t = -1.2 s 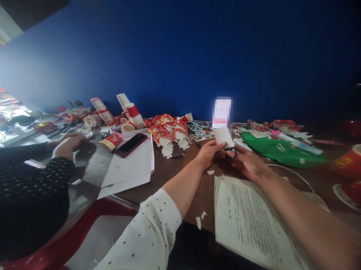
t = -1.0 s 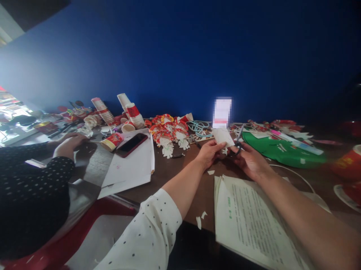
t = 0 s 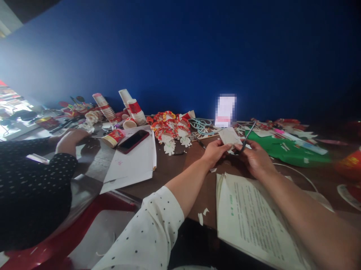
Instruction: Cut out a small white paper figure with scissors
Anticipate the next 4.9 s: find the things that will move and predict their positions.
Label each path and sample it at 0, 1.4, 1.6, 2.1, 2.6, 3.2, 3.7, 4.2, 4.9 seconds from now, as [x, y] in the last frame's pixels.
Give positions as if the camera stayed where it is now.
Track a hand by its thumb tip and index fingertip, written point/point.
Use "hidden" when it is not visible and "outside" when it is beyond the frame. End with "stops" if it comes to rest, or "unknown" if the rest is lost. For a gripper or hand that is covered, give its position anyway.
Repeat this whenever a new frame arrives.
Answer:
small white paper piece: [230, 137] [225, 125] [223, 125] [227, 126] stops
left hand: [235, 143]/[231, 146] [232, 129]/[225, 131] [230, 130]/[223, 133] [233, 131]/[228, 132] stops
right hand: [233, 145]/[241, 140] [235, 142]/[237, 141] [235, 143]/[236, 144] [234, 145]/[234, 146] stops

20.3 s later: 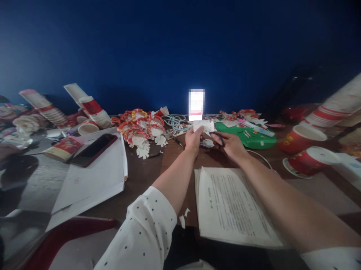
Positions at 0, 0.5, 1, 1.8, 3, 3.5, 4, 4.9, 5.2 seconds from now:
small white paper piece: [204, 126] [204, 126] [205, 127] [204, 127] [199, 128] [197, 126] stops

